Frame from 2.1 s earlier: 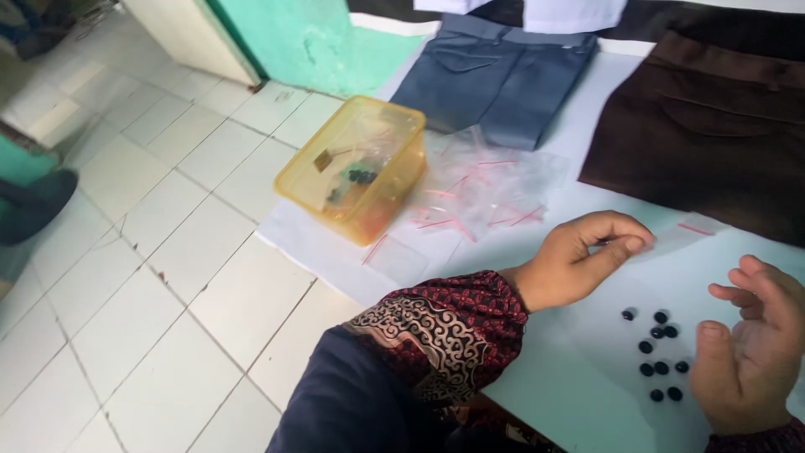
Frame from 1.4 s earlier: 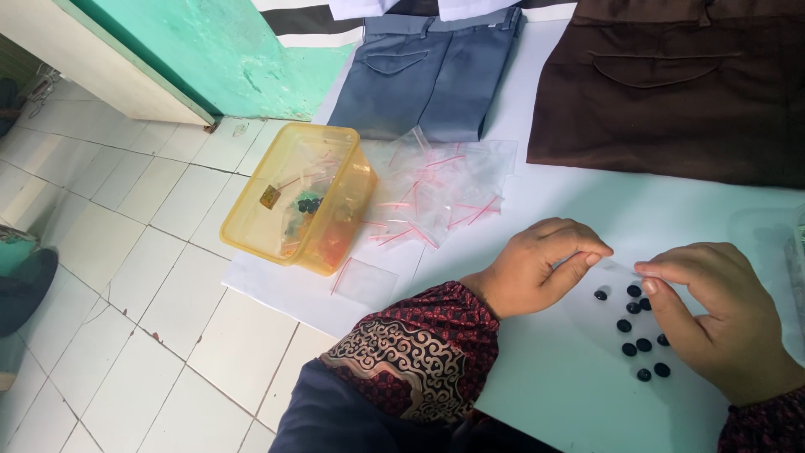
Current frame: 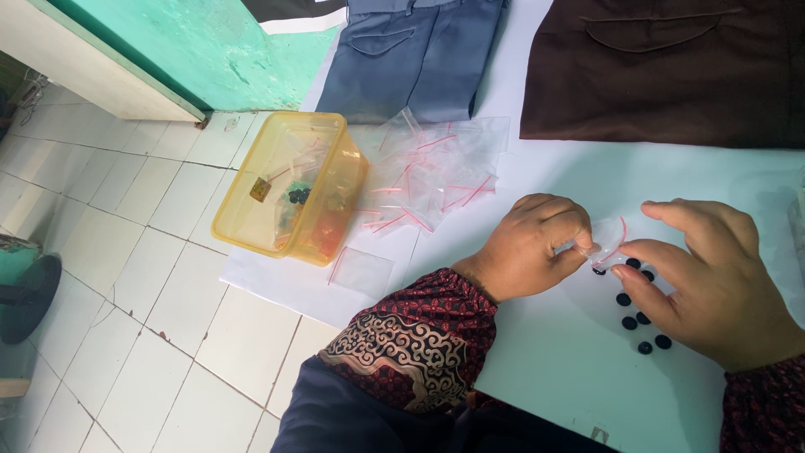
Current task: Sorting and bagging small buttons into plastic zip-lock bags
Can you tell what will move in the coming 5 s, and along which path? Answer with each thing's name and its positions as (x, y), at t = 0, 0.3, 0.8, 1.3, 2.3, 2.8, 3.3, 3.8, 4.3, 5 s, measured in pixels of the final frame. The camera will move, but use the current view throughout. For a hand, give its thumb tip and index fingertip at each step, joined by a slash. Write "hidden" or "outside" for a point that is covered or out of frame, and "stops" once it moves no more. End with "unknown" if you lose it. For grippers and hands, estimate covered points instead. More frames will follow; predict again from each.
clear zip-lock bag with red seal: (605, 240) (606, 249) (612, 254) (608, 251) (580, 239) (598, 268) (596, 262) (580, 230) (584, 239) (596, 262)
small black button: (599, 269) (599, 269) (599, 269) (599, 269) (599, 269) (599, 269) (599, 269) hidden hidden (654, 255)
small black button: (633, 263) (633, 263) hidden hidden hidden hidden (584, 259) hidden hidden hidden
left hand: (582, 239)/(580, 248) (586, 251)/(588, 250) (614, 292)/(604, 247) (627, 272)/(628, 220) (598, 267)/(601, 215) (615, 297)/(629, 241) (613, 297)/(628, 237) (600, 259)/(603, 201) (602, 271)/(610, 212) (610, 297)/(630, 238)
right hand: (627, 266)/(627, 253) (614, 284)/(607, 251) (623, 266)/(625, 262) (620, 268)/(614, 254) (657, 286)/(625, 275) (648, 268)/(623, 262) (653, 265)/(636, 269) (655, 291)/(595, 278) (657, 301)/(624, 301) (676, 262)/(631, 270)

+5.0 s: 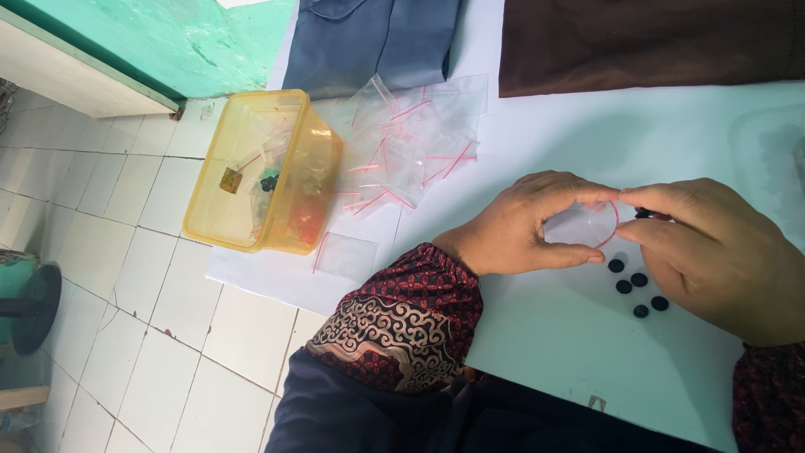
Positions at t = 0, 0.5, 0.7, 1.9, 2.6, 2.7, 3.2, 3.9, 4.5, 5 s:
clear zip-lock bag with red seal: (581, 225) (541, 171) (540, 174) (573, 192) (590, 235) (589, 215) (579, 200) (586, 225) (558, 182) (574, 201)
small black button: (615, 266) (615, 266) (615, 266) hidden (641, 233) hidden hidden hidden hidden hidden
small black button: (624, 287) (624, 287) (624, 287) (624, 287) (624, 287) (624, 287) (616, 286) (622, 234) hidden hidden
left hand: (598, 261)/(616, 196) (567, 199)/(561, 136) (544, 180)/(542, 124) (574, 220)/(582, 158) (604, 273)/(626, 204) (595, 253)/(608, 183) (591, 233)/(597, 167) (603, 262)/(623, 195) (574, 210)/(573, 146) (585, 236)/(592, 166)
right hand: (666, 218)/(618, 231) (626, 232)/(630, 225) (597, 281)/(613, 257) (667, 259)/(648, 258) (647, 239)/(643, 217) (644, 232)/(648, 208) (624, 296)/(652, 302) (643, 234)/(626, 219) (643, 263)/(642, 252) (679, 305)/(650, 323)

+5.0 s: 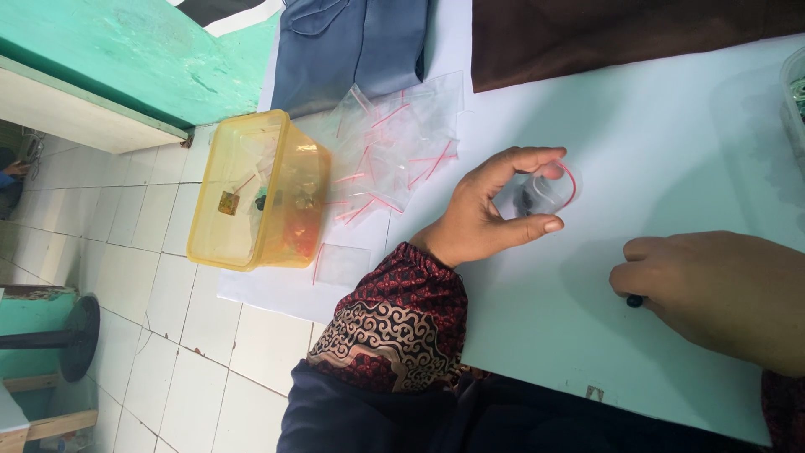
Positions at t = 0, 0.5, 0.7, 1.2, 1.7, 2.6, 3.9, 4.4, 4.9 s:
clear zip-lock bag with red seal: (545, 191) (546, 201) (546, 202) (556, 223) (559, 219) (571, 222) (579, 267) (587, 264) (590, 262)
small black button: (635, 299) (634, 312) (633, 311) (587, 225) hidden hidden hidden hidden hidden
left hand: (560, 225)/(558, 154) (563, 236)/(566, 165) (562, 237)/(568, 167) (577, 262)/(592, 190) (573, 261)/(587, 187) (573, 253)/(600, 176) (562, 258)/(576, 235) (565, 246)/(572, 246) (562, 258)/(565, 256)
right hand: (677, 285)/(650, 306) (657, 297)/(654, 318) (681, 298)/(660, 324) (628, 220)/(592, 215) (622, 233)/(605, 222) (616, 225)/(618, 223) (598, 253)/(602, 232) (622, 264)/(615, 234) (621, 269)/(618, 201)

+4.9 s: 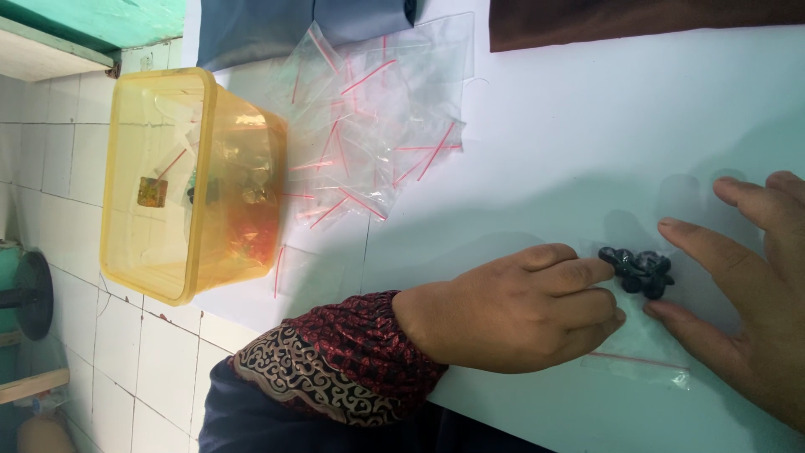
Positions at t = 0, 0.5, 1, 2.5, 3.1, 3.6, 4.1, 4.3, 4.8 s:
clear zip-lock bag with red seal: (638, 311) (643, 307) (644, 301) (648, 306) (640, 302) (619, 290) (621, 256) (622, 255) (665, 262)
left hand: (614, 323)/(614, 313) (620, 315)/(610, 314) (623, 321)/(600, 315) (602, 334)/(602, 339) (563, 318)/(542, 338) (557, 288)/(535, 305) (558, 332)/(571, 287) (547, 266)/(542, 297) (579, 333)/(589, 296)
right hand: (663, 303)/(681, 222) (664, 291)/(683, 228) (668, 291)/(692, 203) (681, 353)/(687, 221) (659, 302)/(683, 208) (664, 325)/(641, 293) (633, 312)/(634, 307) (649, 300)/(648, 299) (642, 300)/(637, 288)

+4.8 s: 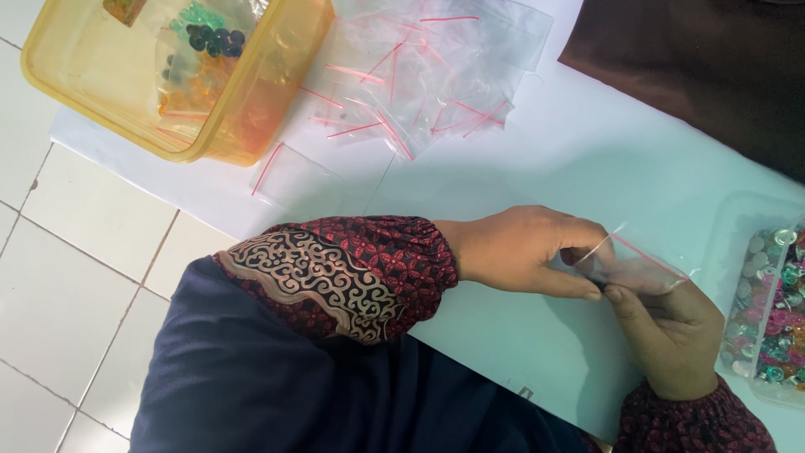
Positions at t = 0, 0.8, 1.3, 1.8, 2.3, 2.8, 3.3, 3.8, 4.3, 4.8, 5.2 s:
clear zip-lock bag with red seal: (631, 267) (617, 266) (611, 270) (628, 267) (376, 267) (224, 108) (215, 102) (215, 102) (215, 102) hidden hidden
clear zip-lock bag with red seal: (296, 180) (296, 180) (296, 180) (296, 180) (296, 180) (296, 180) (324, 200) (353, 222) (501, 192) (510, 196) (517, 199)
left hand: (594, 299)/(601, 276) (586, 263)/(593, 269) (606, 262)/(617, 273) (607, 251)/(629, 248) (290, 290)/(324, 270) (177, 137)/(144, 110) (211, 167)/(202, 129) (263, 165)/(225, 128) (435, 263)/(427, 230) (739, 444)/(784, 409) outside
right hand: (612, 288)/(609, 280) (609, 279)/(615, 269) (624, 281)/(633, 276) (626, 266)/(611, 261) (500, 309)/(493, 290) (372, 232)/(361, 220) (290, 237)/(286, 195) (379, 255)/(373, 240) (500, 256)/(508, 219) (749, 365)/(738, 349) outside

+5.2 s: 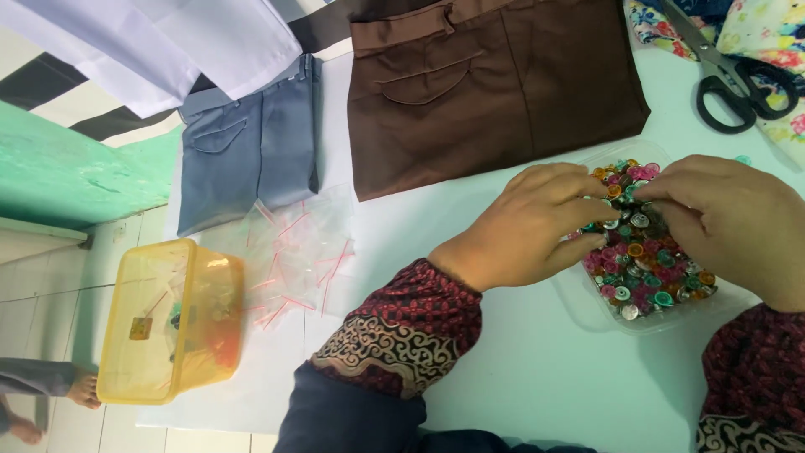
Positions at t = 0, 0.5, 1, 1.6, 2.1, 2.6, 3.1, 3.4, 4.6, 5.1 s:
left hand: (601, 241)/(615, 214) (598, 219)/(596, 217) (597, 218)/(599, 203) (599, 212)/(598, 212) (573, 211)/(574, 218) (464, 291)/(463, 305) (469, 291)/(468, 305) (478, 293)/(469, 288) (489, 294)/(485, 262) (466, 278)/(469, 281)
right hand: (662, 199)/(637, 189) (639, 236)/(634, 231) (644, 217)/(636, 221) (640, 213)/(652, 225) (616, 216)/(604, 220) (502, 318)/(494, 310) (510, 324)/(492, 310) (629, 244)/(626, 227) (514, 275)/(511, 284) (501, 283)/(492, 283)

